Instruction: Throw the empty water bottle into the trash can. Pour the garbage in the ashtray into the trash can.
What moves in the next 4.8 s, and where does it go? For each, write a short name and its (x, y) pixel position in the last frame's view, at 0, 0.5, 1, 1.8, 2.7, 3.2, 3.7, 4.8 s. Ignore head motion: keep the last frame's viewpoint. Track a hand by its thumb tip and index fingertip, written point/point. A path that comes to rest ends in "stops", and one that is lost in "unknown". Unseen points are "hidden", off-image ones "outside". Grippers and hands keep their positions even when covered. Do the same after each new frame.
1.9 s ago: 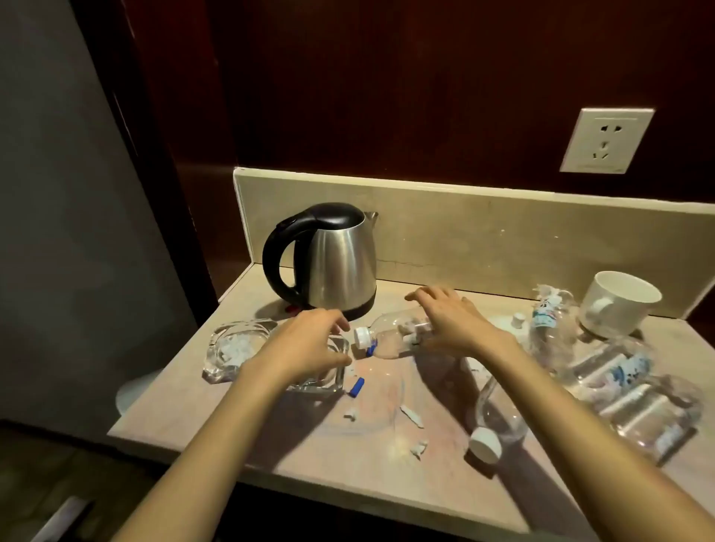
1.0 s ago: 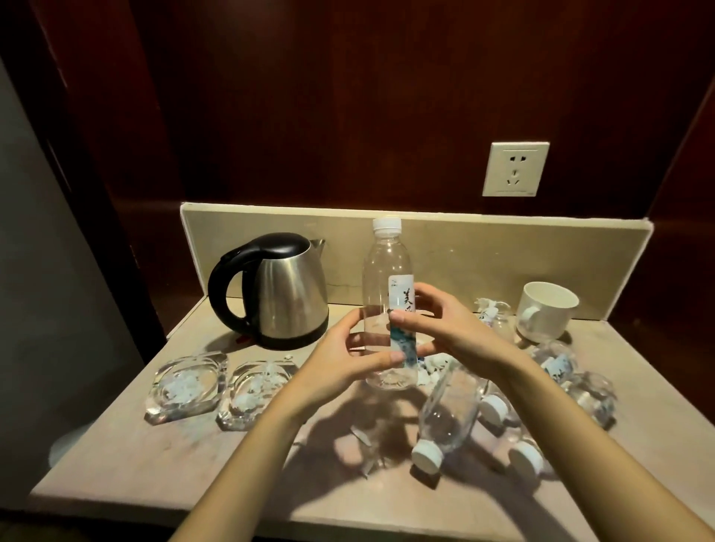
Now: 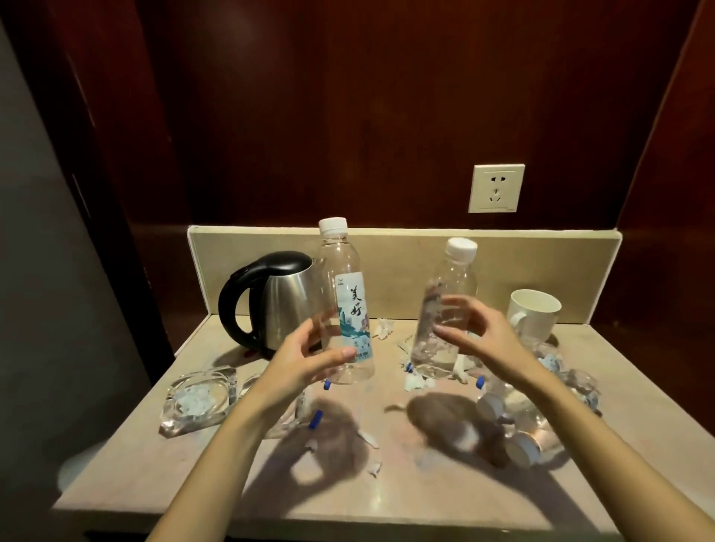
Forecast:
empty plastic bottle with white cap: (344, 304) (366, 302) (331, 328) outside outside hidden hidden hidden
nearly empty plastic bottle with white cap: (445, 311) (449, 294) (425, 325) outside outside hidden hidden hidden
left hand: (361, 359)/(347, 312) (373, 357)/(373, 315) (338, 385)/(337, 343) outside outside outside outside (232, 404)/(226, 401)
right hand: (432, 329)/(432, 303) (453, 288)/(429, 282) (426, 325)/(412, 316) outside outside outside outside (287, 395)/(304, 379)

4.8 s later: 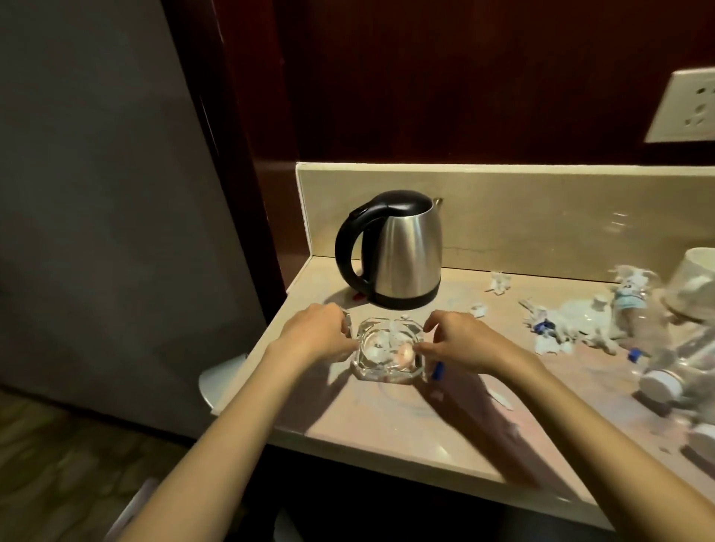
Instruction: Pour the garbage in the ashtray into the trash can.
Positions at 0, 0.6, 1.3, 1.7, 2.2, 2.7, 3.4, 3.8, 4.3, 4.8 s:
square glass ashtray: (389, 349) (398, 343) (391, 346) (331, 535) outside outside outside outside (313, 518) (398, 358)
left hand: (356, 344)/(347, 340) (373, 330)/(364, 337) (365, 338)/(365, 342) (292, 516)/(302, 509) outside outside outside outside (272, 508)/(261, 522) (368, 356)/(358, 365)
right hand: (412, 343)/(423, 328) (424, 326)/(432, 342) (418, 331)/(408, 351) (353, 539)/outside outside outside outside outside (341, 493)/outside (417, 337)/(441, 374)

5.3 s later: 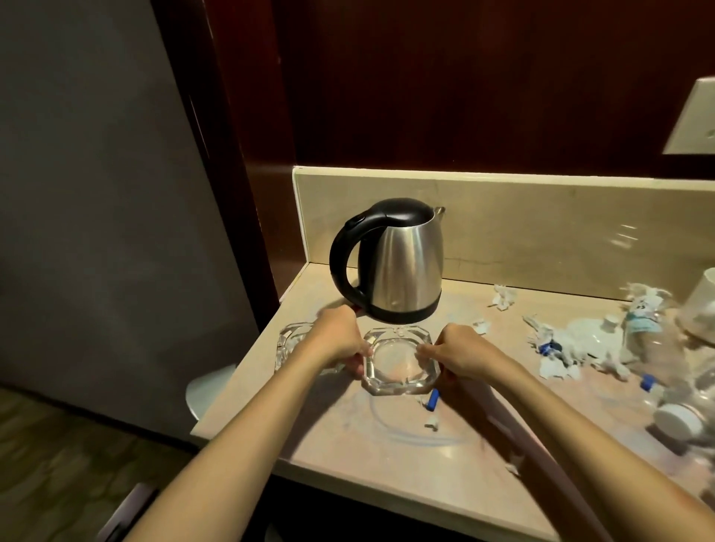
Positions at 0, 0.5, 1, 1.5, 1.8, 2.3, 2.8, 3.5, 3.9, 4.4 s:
square glass ashtray: (296, 344) (296, 344) (311, 354) (290, 414) outside outside outside outside outside outside
left hand: (371, 350)/(362, 358) (290, 314)/(282, 325) (285, 350)/(281, 356) (256, 406)/(257, 405) outside/(220, 541) outside outside outside outside outside
right hand: (418, 345)/(433, 367) (355, 321)/(369, 341) (336, 343)/(341, 357) (303, 408)/(306, 434) outside outside outside outside outside outside

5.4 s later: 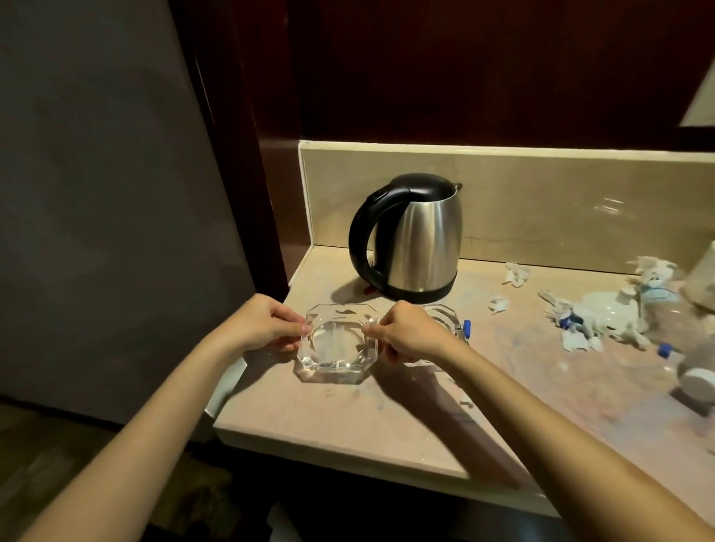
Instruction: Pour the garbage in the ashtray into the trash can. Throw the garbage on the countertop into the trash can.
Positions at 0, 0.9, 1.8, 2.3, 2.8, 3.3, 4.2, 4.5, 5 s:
capless empty bottle with torn label: (668, 310) (668, 310) (668, 310) (669, 297) (669, 230) (689, 216) (641, 246) (681, 247) (708, 265)
left hand: (310, 334)/(308, 335) (334, 299)/(334, 302) (679, 286)/(661, 292) (690, 293)/(653, 285) (680, 220)/(657, 210) (688, 220)/(668, 196) (627, 246)/(627, 225) (681, 250)/(663, 228) outside/(661, 246)
right hand: (361, 323)/(381, 356) (396, 314)/(414, 344) outside outside (698, 234)/(693, 225) (697, 229)/(685, 225) outside outside outside

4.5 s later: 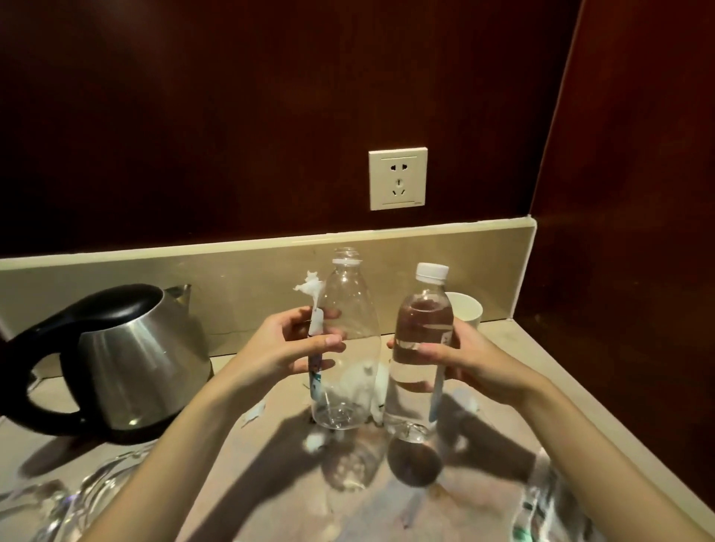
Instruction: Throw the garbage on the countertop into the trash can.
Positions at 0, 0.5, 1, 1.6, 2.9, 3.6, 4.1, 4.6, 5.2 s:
capless empty bottle with torn label: (343, 340) (355, 359) (344, 369) (358, 377) (333, 409) (362, 402) (380, 395) (356, 407) outside
full water bottle with white cap: (419, 353) (549, 295) (515, 303) stops
full water bottle with white cap: (553, 503) (553, 503) (553, 503) (553, 503) (490, 385) (553, 335) stops
left hand: (342, 344)/(340, 317) (355, 371)/(347, 333) (345, 391)/(337, 350) (363, 396)/(354, 352) (324, 435)/(343, 375) (360, 427)/(370, 374) (380, 414)/(384, 366) (354, 419)/(357, 377) outside
right hand: (414, 355)/(403, 323) (524, 294)/(554, 275) (494, 301)/(519, 291) (548, 357)/(528, 341) (478, 404)/(473, 371) (528, 340)/(550, 330) (520, 361)/(547, 354) (363, 409)/(369, 390) outside

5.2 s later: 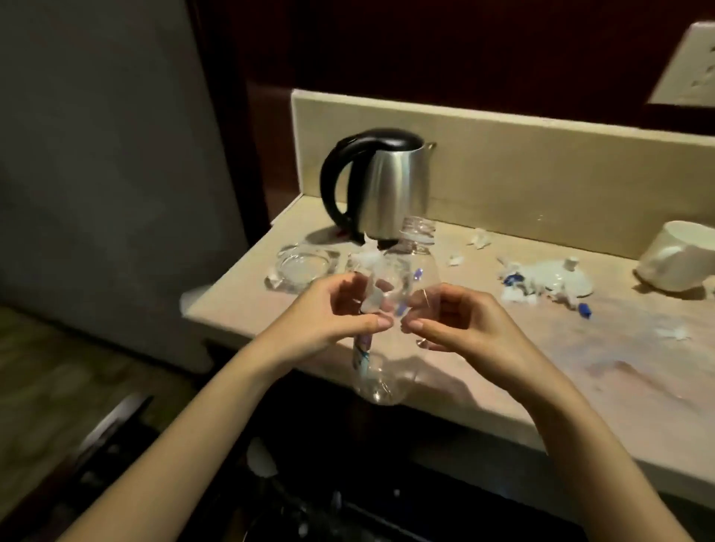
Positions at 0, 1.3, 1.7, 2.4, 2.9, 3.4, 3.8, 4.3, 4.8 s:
capless empty bottle with torn label: (397, 313) (266, 527) outside hidden hidden hidden hidden hidden hidden
white ceramic lid with knob: (562, 278) (562, 278) (562, 278) (562, 278) (562, 278) (562, 278) (562, 278) (569, 281) (588, 235)
left hand: (387, 326)/(389, 296) outside/(246, 513) (251, 541)/(252, 511) (212, 477)/(231, 446) (368, 425)/(382, 389) (484, 317)/(483, 299) (555, 260)/(554, 248) (575, 259)/(578, 262) (594, 220)/(597, 217)
right hand: (407, 324)/(405, 309) outside/(272, 506) (266, 539)/(276, 502) (252, 501)/(263, 451) (429, 451)/(437, 404) (526, 329)/(520, 310) (602, 293)/(607, 287) (663, 252)/(648, 258) outside/(705, 300)

